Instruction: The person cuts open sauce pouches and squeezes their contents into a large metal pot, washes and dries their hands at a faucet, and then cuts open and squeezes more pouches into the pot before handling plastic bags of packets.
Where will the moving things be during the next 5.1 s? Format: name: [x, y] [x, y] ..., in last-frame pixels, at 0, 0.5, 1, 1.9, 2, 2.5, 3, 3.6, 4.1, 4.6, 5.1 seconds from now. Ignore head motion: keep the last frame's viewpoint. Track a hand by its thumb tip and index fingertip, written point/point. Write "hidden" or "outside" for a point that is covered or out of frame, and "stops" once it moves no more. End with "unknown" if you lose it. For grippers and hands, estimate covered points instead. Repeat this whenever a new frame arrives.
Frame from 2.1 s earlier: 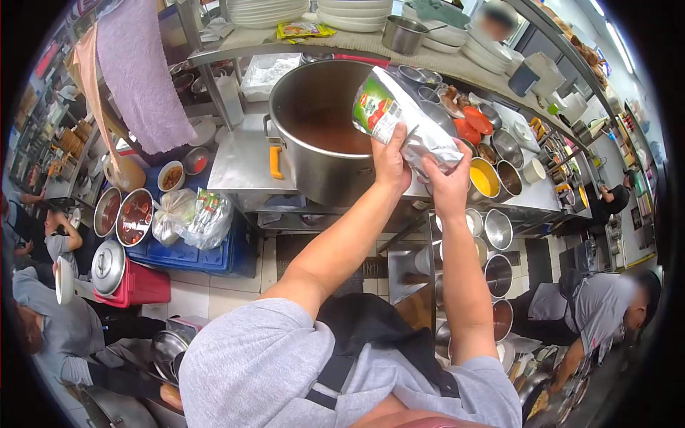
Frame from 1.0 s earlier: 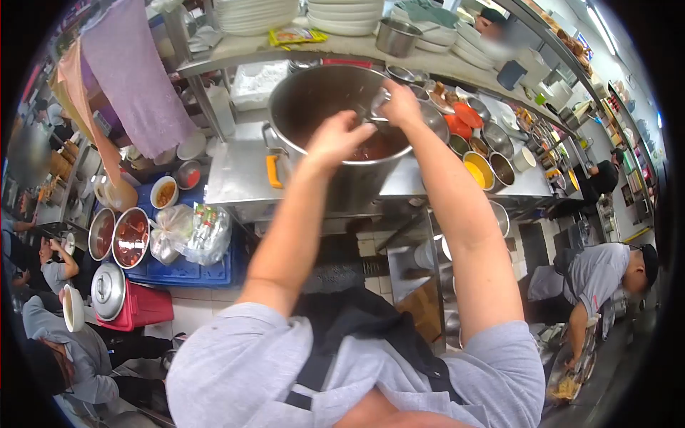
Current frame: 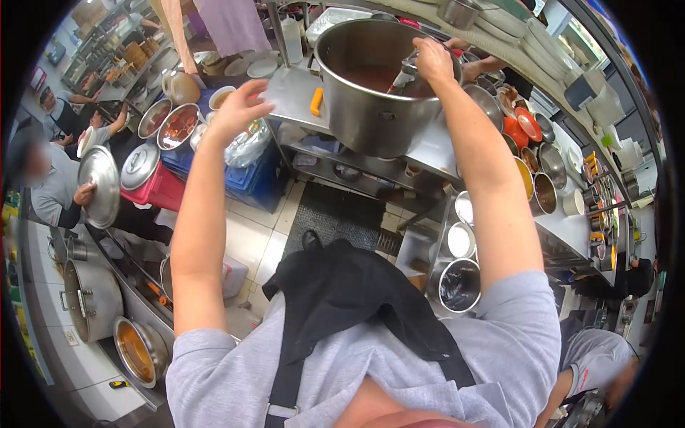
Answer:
green and silver sauce pouch: [406, 73] [391, 42] [403, 40] [391, 41] [392, 45] [388, 32] [394, 23] [395, 18] [403, 23] stops
left hand: [270, 105]/[266, 83] [406, 59]/[399, 23] [419, 36]/[416, 31] [401, 37]/[401, 29] [402, 37]/[401, 29] [402, 31]/[392, 21] [406, 28]/[403, 17] [403, 33]/[392, 18] [411, 35]/[411, 29] [408, 35]/[400, 21] [414, 36]/[412, 35]
right hand: [420, 52]/[414, 43] [406, 25]/[395, 17] [392, 14]/[413, 6] [381, 2]/[388, 5] [383, 3]/[391, 6] outside/[387, 2] outside outside outside outside outside

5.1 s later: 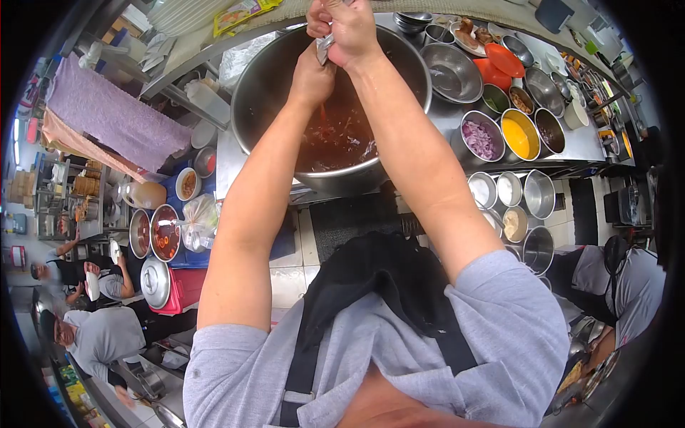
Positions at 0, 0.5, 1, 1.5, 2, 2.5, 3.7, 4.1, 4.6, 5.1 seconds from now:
green and silver sauce pouch: [323, 48] [337, 52] [333, 50] [327, 40] [294, 68] [123, 184] [219, 220] hidden hidden hidden
clear plastic bag of empty foil pouches: [222, 223] [222, 223] [222, 223] [222, 223] [222, 223] [213, 224] [219, 240] stops
silver foil strip: hidden hidden hidden hidden [222, 183] [222, 183] [222, 183] [222, 183] [221, 188] [238, 190]
left hand: [340, 50]/[337, 49] [353, 69]/[343, 59] [346, 58]/[343, 58] [338, 79]/[306, 59] [186, 98]/[184, 86] [191, 238]/[189, 239] [200, 268]/[197, 263] [193, 269]/[191, 262] [195, 274]/[192, 267] [197, 273]/[195, 268]
right hand: outside outside outside/[339, 2] outside [257, 26]/[276, 23] [107, 176]/[103, 162] [218, 205]/[217, 200] [214, 205]/[215, 200] [211, 182]/[214, 180] [221, 183]/[224, 180]

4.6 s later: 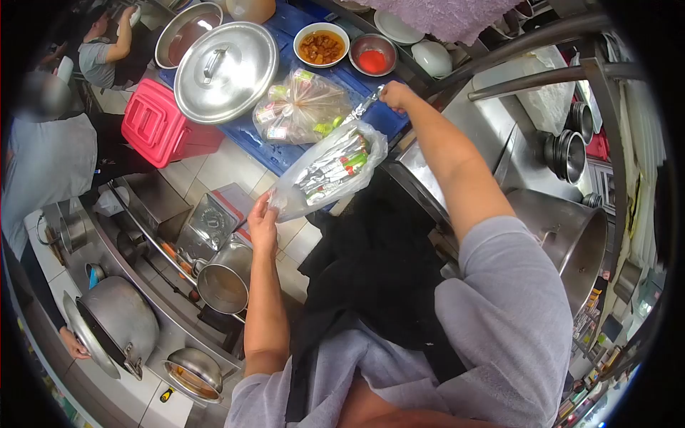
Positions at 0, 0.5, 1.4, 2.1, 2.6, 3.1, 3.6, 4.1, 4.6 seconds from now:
silver foil strip: [366, 104] [364, 112] hidden [361, 109] [362, 130] hidden hidden hidden hidden
left hand: [275, 210]/[273, 190] [280, 212]/[275, 195] [280, 196]/[270, 177] [282, 198]/[273, 178] [285, 197]/[281, 171] [274, 209]/[267, 179] [268, 217]/[264, 185] [269, 214]/[265, 185] [264, 212]/[264, 198]
right hand: [380, 101]/[381, 99] [368, 95]/[369, 93] [355, 106]/[358, 104] [373, 89]/[374, 87] [373, 125]/[374, 119] [372, 171]/[369, 167] [383, 130]/[383, 119] [360, 159]/[364, 138] [370, 128]/[370, 122]

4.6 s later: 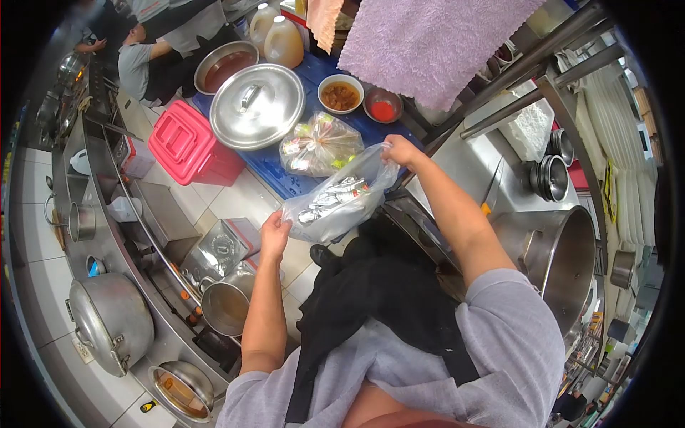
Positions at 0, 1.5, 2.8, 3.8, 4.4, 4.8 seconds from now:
clear plastic bag of empty foil pouches: [338, 200] [327, 204] [316, 201] [345, 179] [337, 194] [324, 199]
left hand: [289, 221]/[290, 210] [312, 168]/[324, 172] [299, 176]/[293, 170] [350, 167]/[351, 179] [310, 198]/[315, 204] [290, 160]/[293, 154]
right hand: [381, 157]/[382, 153] [320, 178]/[303, 161] [312, 163]/[316, 161] [374, 130]/[371, 126] [351, 143]/[342, 140] [300, 169]/[308, 180]

